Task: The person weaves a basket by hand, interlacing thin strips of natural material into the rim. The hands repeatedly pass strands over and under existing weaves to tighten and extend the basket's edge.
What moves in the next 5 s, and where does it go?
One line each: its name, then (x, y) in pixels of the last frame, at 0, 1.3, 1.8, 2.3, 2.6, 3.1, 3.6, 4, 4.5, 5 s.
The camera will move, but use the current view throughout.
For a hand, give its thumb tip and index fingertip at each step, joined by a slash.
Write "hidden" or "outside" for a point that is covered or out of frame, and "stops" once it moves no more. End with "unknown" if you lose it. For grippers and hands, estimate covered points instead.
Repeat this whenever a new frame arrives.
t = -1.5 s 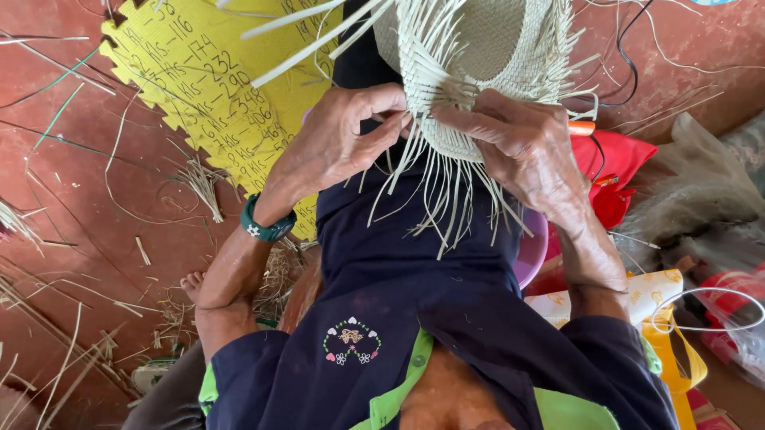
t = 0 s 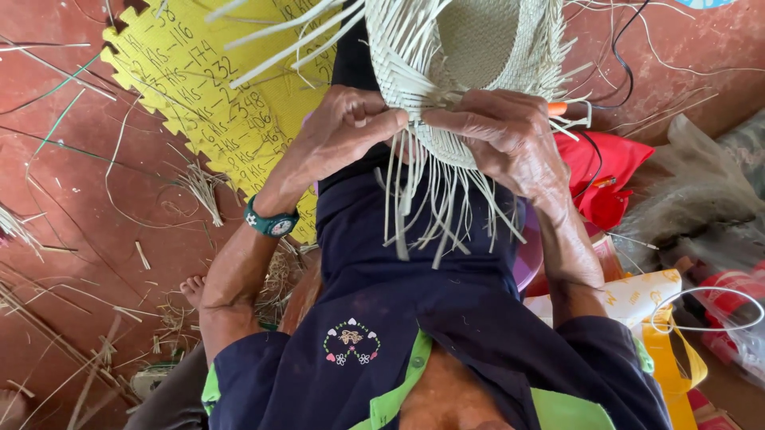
left hand: (395, 120)/(378, 147) (398, 139)/(397, 132) (404, 121)/(404, 100) (403, 115)/(399, 96) (408, 122)/(399, 108) (397, 120)/(386, 95) (413, 121)/(374, 137) (387, 90)/(375, 99) (389, 93)/(378, 107) (383, 95)/(367, 129)
right hand: (459, 112)/(425, 115) (442, 109)/(444, 111) (446, 108)/(448, 110) (447, 109)/(447, 112) (442, 112)/(444, 114) (467, 125)/(432, 111) (465, 131)/(429, 121) (497, 129)/(470, 106) (488, 135)/(459, 116) (470, 123)/(423, 100)

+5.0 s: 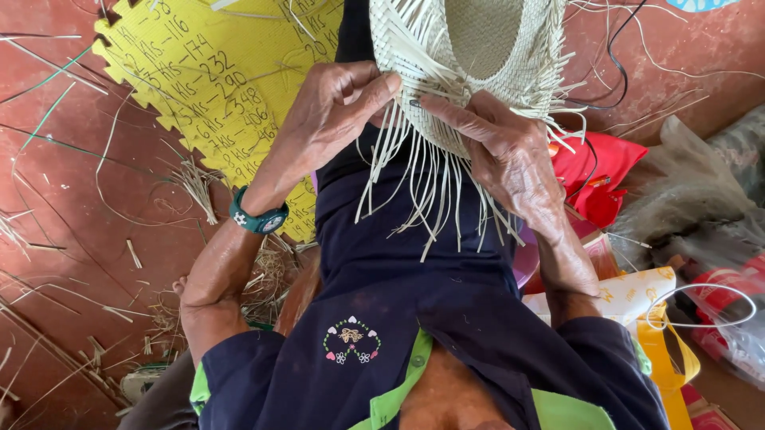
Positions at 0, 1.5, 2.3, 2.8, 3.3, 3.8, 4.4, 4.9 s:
pale woven straw basket: (467, 62) (471, 59) (478, 56) (478, 58) (481, 49) (486, 43) (483, 46) (479, 46)
left hand: (393, 87)/(374, 122) (421, 103)/(419, 101) (422, 110)/(398, 131) (420, 115)/(428, 119) (389, 111)/(411, 81) (436, 101)/(449, 94) (430, 108)/(427, 99) (427, 102)/(427, 91)
right hand: (476, 118)/(431, 94) (484, 115)/(453, 107) (504, 113)/(453, 98) (485, 108)/(444, 107) (465, 100)/(462, 95) (473, 103)/(471, 98) stops

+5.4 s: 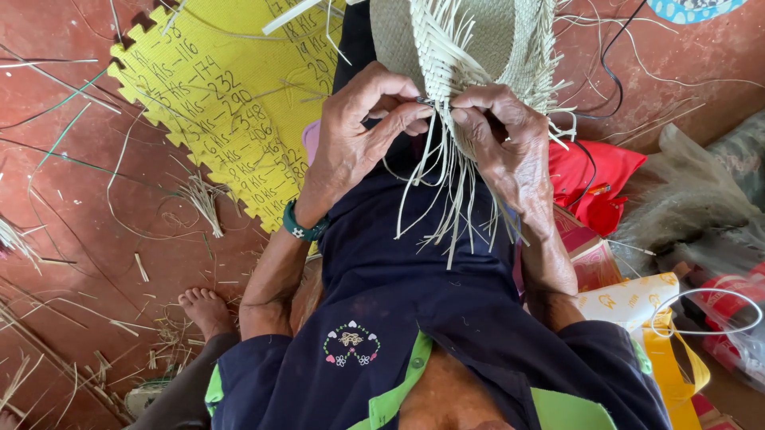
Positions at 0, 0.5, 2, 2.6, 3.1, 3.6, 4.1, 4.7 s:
pale woven straw basket: (466, 54) (470, 58) (460, 66) (461, 66) (469, 63) (464, 62) (466, 60) (481, 39)
left hand: (426, 113)/(413, 97) (421, 109)/(394, 72) (392, 88)/(360, 109) (401, 88)/(368, 117) (409, 102)/(399, 118) (416, 106)/(395, 119) (424, 106)/(407, 131) (421, 98)/(412, 113)
right hand: (460, 108)/(457, 103) (479, 119)/(442, 106) (481, 136)/(438, 111) (470, 116)/(429, 94) (488, 141)/(433, 101) (481, 111)/(437, 101) (478, 112)/(446, 99) (483, 110)/(455, 86)

